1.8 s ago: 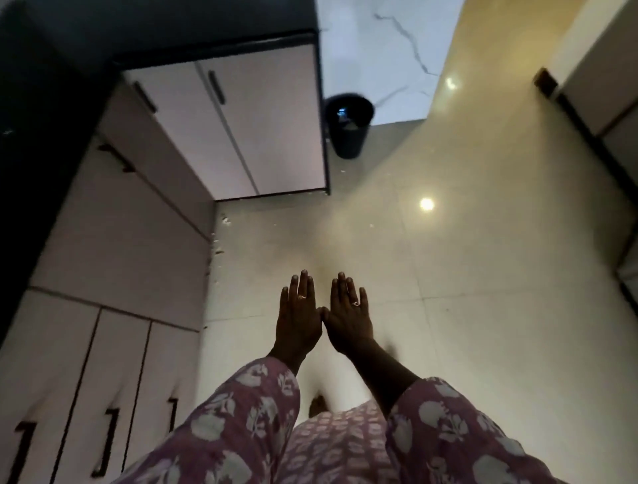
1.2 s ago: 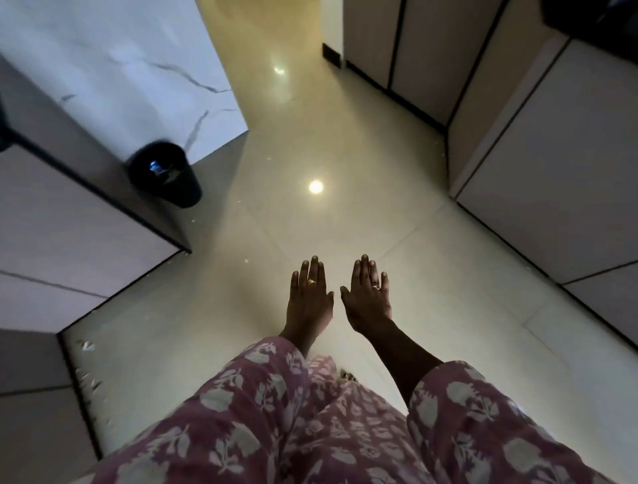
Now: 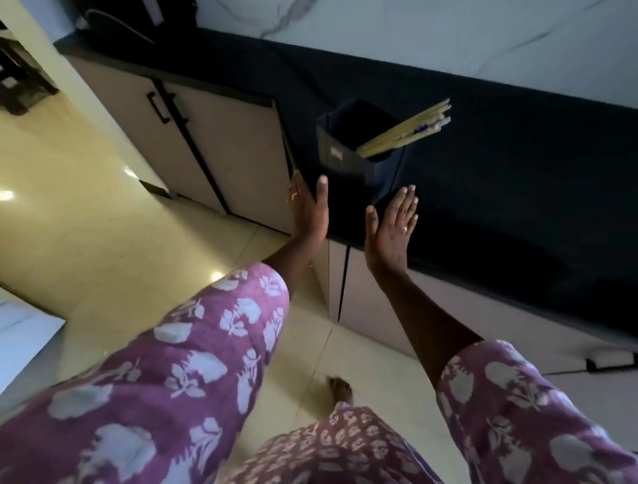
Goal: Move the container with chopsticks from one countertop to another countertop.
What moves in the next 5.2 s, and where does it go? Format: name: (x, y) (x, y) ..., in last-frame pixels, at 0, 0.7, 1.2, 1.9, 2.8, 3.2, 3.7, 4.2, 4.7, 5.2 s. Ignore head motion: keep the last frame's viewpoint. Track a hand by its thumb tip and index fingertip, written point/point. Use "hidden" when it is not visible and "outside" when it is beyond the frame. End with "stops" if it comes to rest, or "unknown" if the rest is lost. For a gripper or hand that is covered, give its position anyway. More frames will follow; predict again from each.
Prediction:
dark ribbed plastic container: (361, 152) (352, 160) (289, 311) outside hidden hidden hidden hidden hidden hidden
left hand: (323, 180)/(298, 174) (329, 161)/(314, 155) (257, 324)/(237, 304) outside unknown
right hand: (370, 207)/(403, 189) (367, 169)/(403, 164) (320, 341)/(346, 302) outside unknown

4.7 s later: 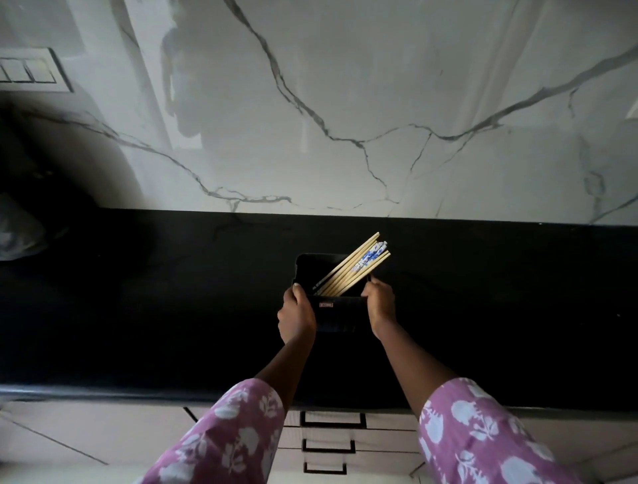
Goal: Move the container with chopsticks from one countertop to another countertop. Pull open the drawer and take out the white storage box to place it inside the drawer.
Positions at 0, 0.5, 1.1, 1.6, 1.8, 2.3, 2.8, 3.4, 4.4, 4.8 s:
kitchen drawer with black handle: (333, 418) (333, 418) (333, 418) (333, 417) (333, 425) (337, 464) outside outside outside outside
white slotted storage box: hidden hidden hidden hidden hidden (328, 398) (328, 398) (328, 398) (331, 471) outside
left hand: (293, 285)/(292, 287) (297, 317)/(291, 310) (345, 439)/(343, 433) (330, 429)/(334, 415) (331, 439)/(334, 430) outside/(333, 479) outside outside outside outside
right hand: (365, 292)/(353, 287) (374, 319)/(370, 318) (345, 460)/(342, 441) (347, 434)/(346, 418) (348, 440)/(342, 424) outside outside outside (392, 456)/(389, 450) outside

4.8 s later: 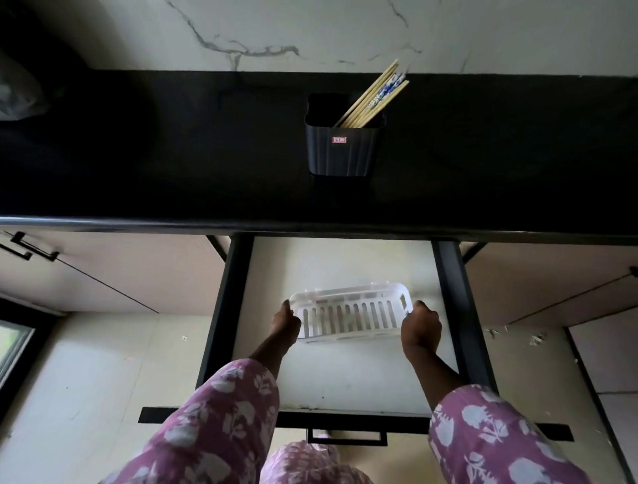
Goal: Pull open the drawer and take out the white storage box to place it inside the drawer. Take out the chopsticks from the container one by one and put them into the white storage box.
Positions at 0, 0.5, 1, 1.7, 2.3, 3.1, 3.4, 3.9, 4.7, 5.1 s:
wooden chopstick with blue-white end: hidden hidden hidden hidden (379, 109) (392, 106) (414, 71) (370, 185) (353, 318) (348, 314)
left hand: (286, 322)/(291, 300) (285, 329)/(287, 309) (287, 324)/(284, 310) (304, 200)/(280, 175) (292, 214)/(272, 186) (297, 232)/(270, 187) stops
right hand: (417, 319)/(414, 318) (417, 339)/(415, 338) (415, 331)/(418, 332) (411, 122)/(412, 130) (382, 107)/(388, 110) (394, 97)/(398, 103) (440, 48)/(434, 52) (377, 151)/(373, 150) (338, 319)/(330, 323) (338, 320)/(327, 320)

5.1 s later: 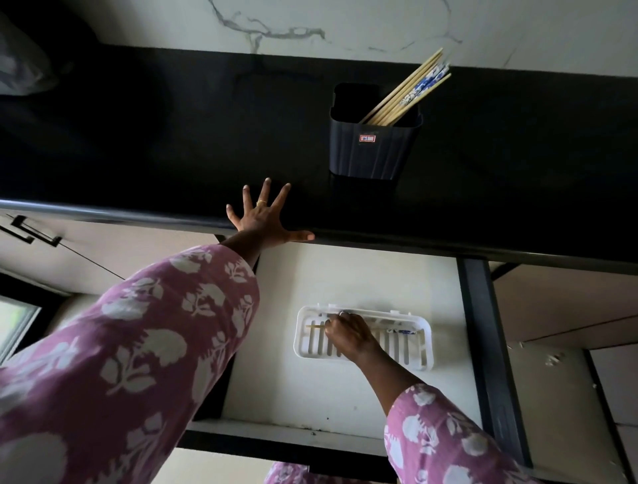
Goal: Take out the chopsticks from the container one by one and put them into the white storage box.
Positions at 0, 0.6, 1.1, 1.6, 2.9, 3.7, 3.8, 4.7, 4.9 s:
wooden chopstick with blue-white end: hidden hidden (413, 101) (410, 106) (372, 218) (363, 335) stops
right hand: (349, 335)/(337, 332) (361, 259)/(357, 269) (435, 91)/(443, 89) (427, 83)/(436, 92) (363, 173)/(359, 176) (330, 333)/(325, 334) (331, 331)/(324, 333) (395, 169)/(392, 176) (436, 105)/(441, 101)

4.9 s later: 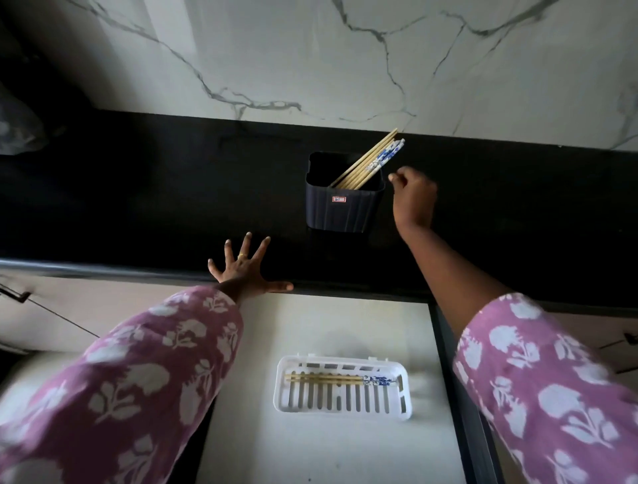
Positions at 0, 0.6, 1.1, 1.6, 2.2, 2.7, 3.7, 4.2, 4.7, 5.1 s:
wooden chopstick with blue-white end: hidden (376, 171) (400, 156) (390, 153) (374, 190) (347, 272) (339, 384) stops
left hand: (293, 289)/(268, 238) (292, 289)/(267, 238) (300, 240)/(273, 229) (343, 115)/(353, 121) (367, 129)/(381, 133) (314, 204)/(310, 211) (292, 265)/(276, 241) stops
right hand: (395, 173)/(399, 169) (392, 146)/(399, 151) (461, 114)/(458, 118) (472, 186)/(467, 192) (376, 202)/(379, 195) (342, 275)/(345, 271) (345, 386)/(337, 386) (349, 275)/(350, 289) (395, 154)/(401, 159) (396, 145)/(398, 147)

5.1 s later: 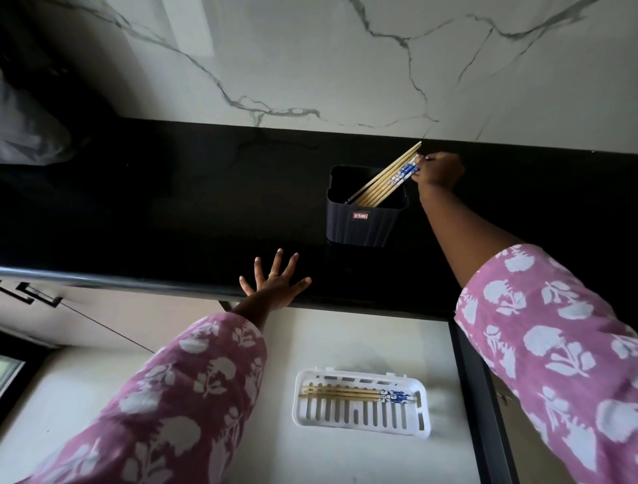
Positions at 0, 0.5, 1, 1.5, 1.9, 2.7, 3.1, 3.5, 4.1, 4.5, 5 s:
wooden chopstick with blue-white end: (397, 186) (442, 171) (405, 195) (397, 245) (375, 291) (360, 408) stops
wooden chopstick with blue-white end: hidden hidden hidden hidden hidden hidden hidden hidden (395, 186) (394, 186) (414, 178)
left hand: (311, 281)/(296, 255) (313, 243)/(306, 247) (361, 154)/(372, 154) (398, 186)/(402, 192) (353, 235)/(348, 238) (305, 282)/(293, 257) stops
right hand: (419, 160)/(420, 162) (502, 145)/(496, 147) (488, 241)/(460, 243) (393, 246)/(391, 241) (366, 295)/(368, 291) (361, 404)/(358, 408) (349, 397)/(348, 399) (363, 334)/(359, 334) (424, 162)/(427, 162) (422, 164)/(423, 161) (459, 143)/(466, 138)

